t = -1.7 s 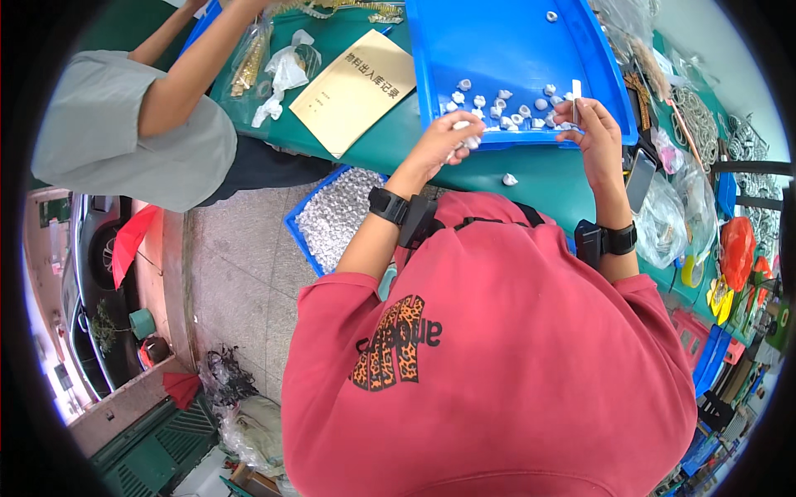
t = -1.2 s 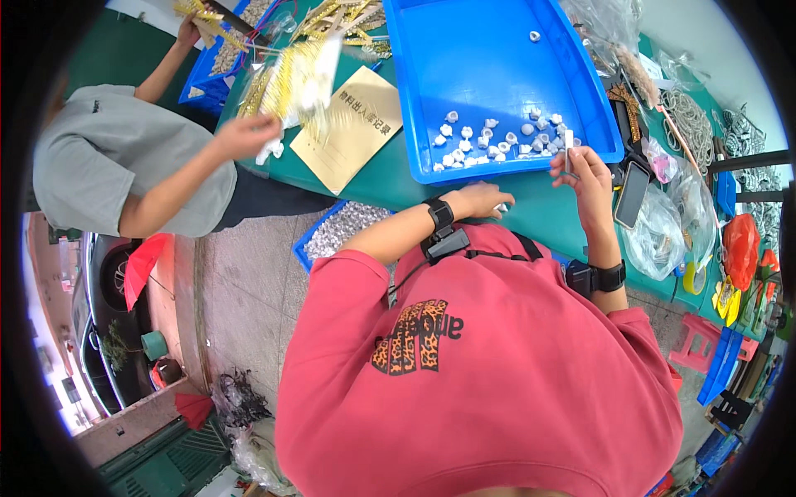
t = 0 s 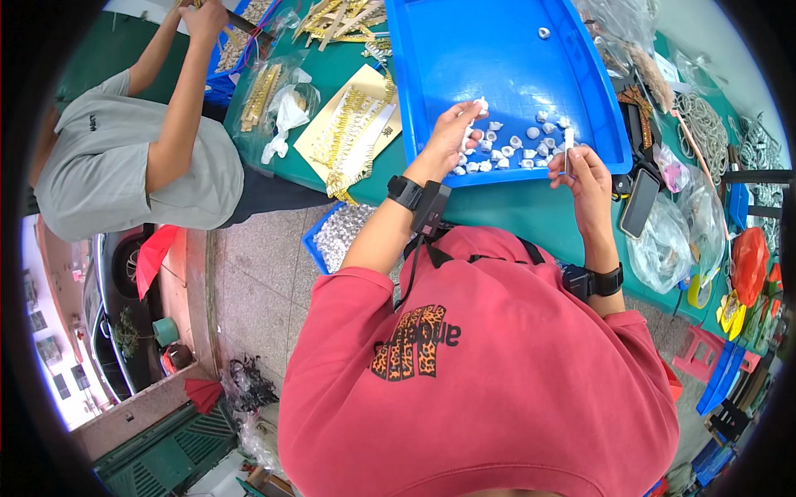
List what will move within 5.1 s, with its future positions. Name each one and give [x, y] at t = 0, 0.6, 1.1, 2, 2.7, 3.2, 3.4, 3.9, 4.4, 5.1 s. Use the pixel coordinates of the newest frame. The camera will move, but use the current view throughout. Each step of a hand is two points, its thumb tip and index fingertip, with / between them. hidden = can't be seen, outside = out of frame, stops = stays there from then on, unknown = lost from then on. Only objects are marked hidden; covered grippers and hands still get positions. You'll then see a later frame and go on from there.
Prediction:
small metal blade: [568, 150] [456, 144] [358, 186] [258, 269] [242, 260] [237, 264] [246, 283] [285, 302] [266, 286] [266, 295]
handful of white plastic caps: [473, 127] [426, 161] [349, 200] [260, 288] [246, 284] [248, 295] [253, 294] [310, 304] [280, 306] [277, 321]
white plastic cap: [480, 107] [431, 144] [349, 193] [249, 289] [235, 285] [236, 298] [241, 298] [275, 306] [267, 308] [261, 321]
left hand: [478, 104]/[480, 107] [423, 138]/[438, 129] [350, 199]/[357, 183] [257, 290]/[256, 265] [242, 286]/[246, 261] [245, 297]/[244, 273] [247, 295]/[246, 269] [279, 291]/[305, 280] [285, 303]/[275, 286] [285, 314]/[268, 300]
right hand: [576, 152]/[563, 157] [464, 144]/[450, 149] [361, 184]/[358, 188] [261, 269]/[260, 271] [247, 263]/[248, 264] [245, 272]/[243, 273] [253, 286]/[251, 286] [291, 298]/[286, 297] [266, 284]/[270, 286] [271, 296]/[269, 294]

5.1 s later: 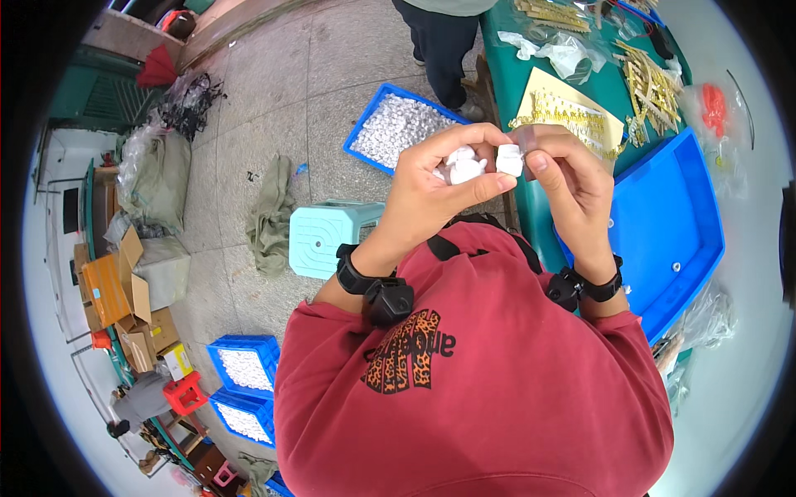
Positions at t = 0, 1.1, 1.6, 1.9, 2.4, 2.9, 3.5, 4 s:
small metal blade: [526, 149] [536, 140] [558, 150] [566, 160] [553, 165] [554, 161] [548, 177] [583, 170]
handful of white plastic caps: [479, 164] [495, 158] [501, 162] [509, 157] [512, 164] [514, 161] [498, 174] [521, 176]
left hand: [514, 184]/[506, 146] [506, 142]/[518, 126] [516, 147]/[522, 131] [525, 166]/[529, 139] [528, 181]/[530, 143] [531, 178]/[531, 140] [509, 136]/[523, 155] [539, 179]/[545, 168]
right hand: [535, 161]/[527, 152] [540, 153]/[530, 154] [563, 160]/[550, 156] [572, 169]/[559, 166] [557, 176]/[549, 172] [558, 171]/[549, 165] [554, 190]/[558, 186] [587, 181]/[576, 179]

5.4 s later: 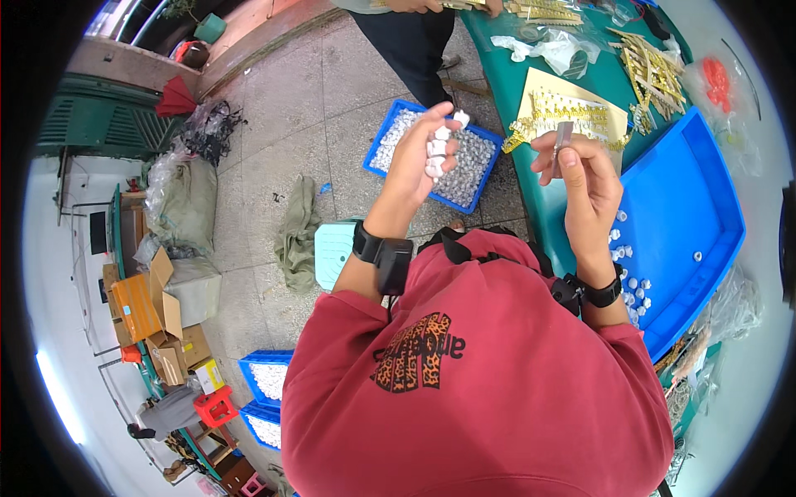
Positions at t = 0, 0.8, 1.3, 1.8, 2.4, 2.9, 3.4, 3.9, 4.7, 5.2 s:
small metal blade: [562, 145] [539, 143] [537, 151] [532, 153] [529, 151] [536, 173] [506, 185] [538, 156] [535, 158] [536, 151]
handful of white plastic caps: [440, 147] [481, 149] [483, 155] [486, 160] [486, 160] [488, 158] [480, 184] [490, 170] stops
left hand: [449, 120]/[456, 109] [504, 151]/[506, 130] [499, 160]/[498, 131] [504, 168]/[506, 136] [509, 172]/[505, 137] [515, 170]/[507, 132] [487, 141]/[506, 149] [515, 186]/[515, 147] [518, 188]/[515, 150] [511, 187]/[511, 152]
right hand: [565, 155]/[553, 150] [542, 152]/[532, 149] [542, 159]/[531, 154] [537, 165]/[527, 158] [536, 161]/[526, 158] [546, 168]/[544, 162] [519, 192]/[524, 184] [541, 166]/[533, 161] [539, 165]/[532, 162] [545, 158]/[533, 158]

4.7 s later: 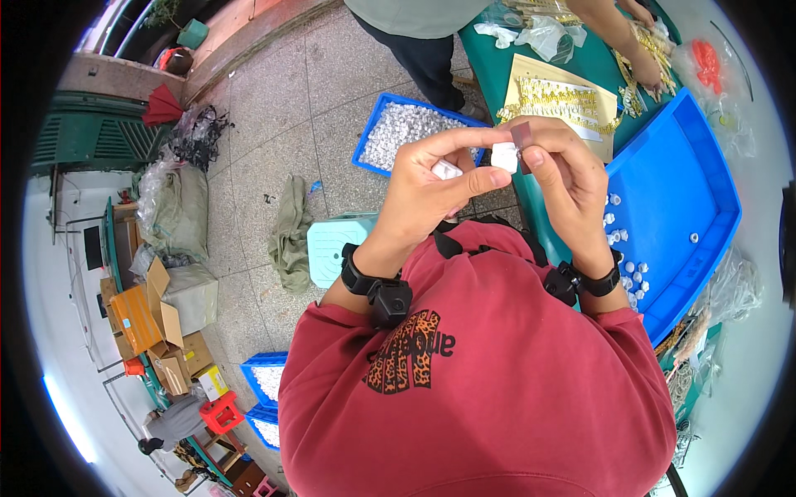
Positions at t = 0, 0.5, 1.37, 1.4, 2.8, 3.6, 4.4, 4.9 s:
small metal blade: [522, 144] [524, 138] [459, 169] [461, 168] [517, 144] [538, 152] [514, 144] [528, 134]
handful of white plastic caps: [478, 163] [474, 160] [467, 141] [468, 141] [470, 159] [494, 165] [475, 160] [435, 126]
left hand: [506, 176]/[502, 137] [499, 175]/[498, 139] [437, 100]/[473, 97] [440, 102]/[477, 99] [496, 178]/[492, 132] [492, 160]/[506, 148] [504, 174]/[498, 135] [444, 126]/[447, 97]
right hand: [527, 152]/[520, 148] [533, 144]/[521, 145] [476, 178]/[474, 177] [477, 177]/[475, 176] [523, 155]/[513, 151] [537, 167]/[531, 161] [521, 154]/[518, 150] [533, 143]/[522, 142]

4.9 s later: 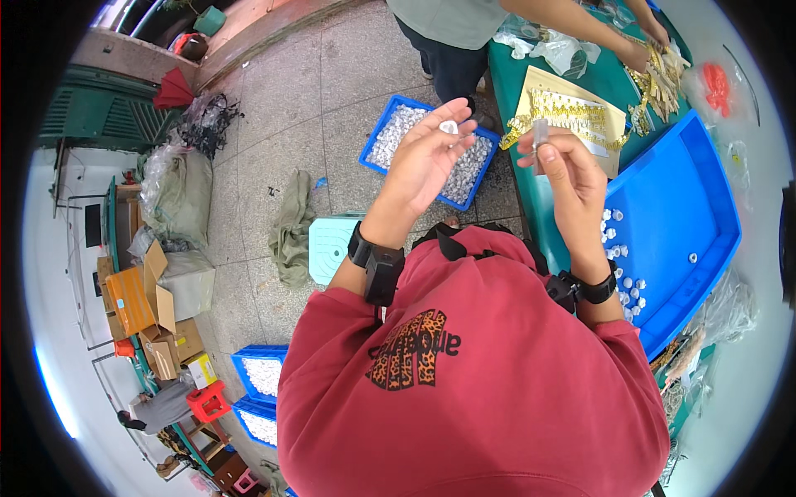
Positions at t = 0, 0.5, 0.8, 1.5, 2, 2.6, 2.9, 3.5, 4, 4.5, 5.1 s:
small metal blade: [540, 143] [528, 149] [529, 151] [531, 150] [541, 144] [531, 150] [529, 147] [519, 134] [641, 167] [673, 329] [651, 364]
handful of white plastic caps: [449, 129] [495, 146] [503, 153] [509, 158] [504, 158] [504, 149] [501, 144] [494, 135] hidden hidden hidden
left hand: [458, 130]/[462, 101] [506, 163]/[509, 121] [508, 177]/[508, 133] [512, 182]/[511, 136] [502, 159]/[504, 132] [501, 170]/[487, 125] unknown
right hand: [543, 151]/[533, 150] [532, 158]/[524, 159] [533, 160]/[524, 158] [534, 161]/[528, 156] [542, 158]/[533, 156] [535, 159]/[526, 155] [532, 157]/[523, 153] [523, 143]/[515, 143] [643, 171]/[631, 168] [675, 334]/[669, 327] [651, 365]/[648, 361]

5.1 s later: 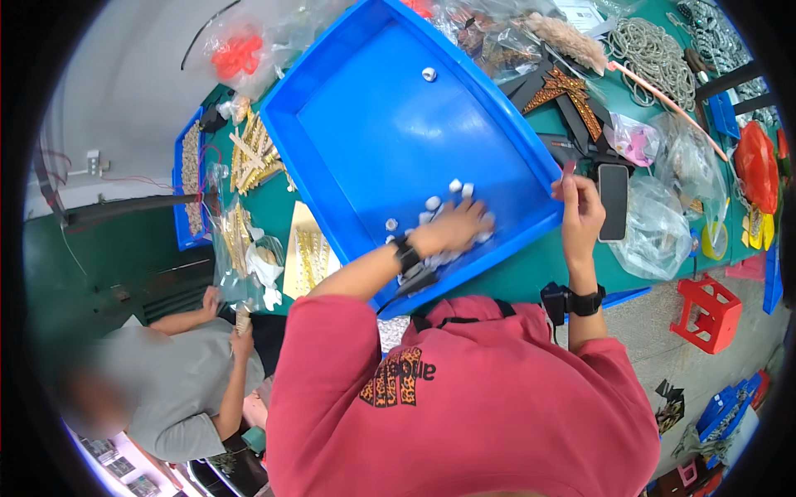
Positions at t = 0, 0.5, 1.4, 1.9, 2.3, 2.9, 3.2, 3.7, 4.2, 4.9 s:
small metal blade: [567, 176] [550, 183] [554, 176] [550, 175] [553, 173] [547, 171] [548, 180] [548, 173] [550, 173] [548, 146]
large blue plastic tray: [404, 143] [415, 170] [421, 187] [426, 193] [428, 197] [426, 201] [410, 181] [399, 164] [401, 171] [397, 191]
handful of white plastic caps: hidden hidden hidden hidden hidden [403, 264] [419, 272] [408, 257] [385, 247] [377, 249]
left hand: [470, 246]/[489, 227] [431, 98]/[439, 80] [362, 176]/[354, 157] [400, 238]/[404, 218] [370, 228]/[370, 220] [405, 278]/[412, 258] [425, 282]/[419, 257] [419, 261]/[420, 251] [359, 234]/[380, 219] [346, 239]/[373, 218]
right hand: [568, 181]/[562, 183] [550, 186]/[548, 188] [554, 180]/[549, 178] [550, 181]/[547, 181] [551, 180]/[548, 178] [547, 178]/[544, 178] [549, 185]/[547, 187] [548, 178]/[546, 180] [550, 178]/[548, 177] [554, 145]/[549, 151]

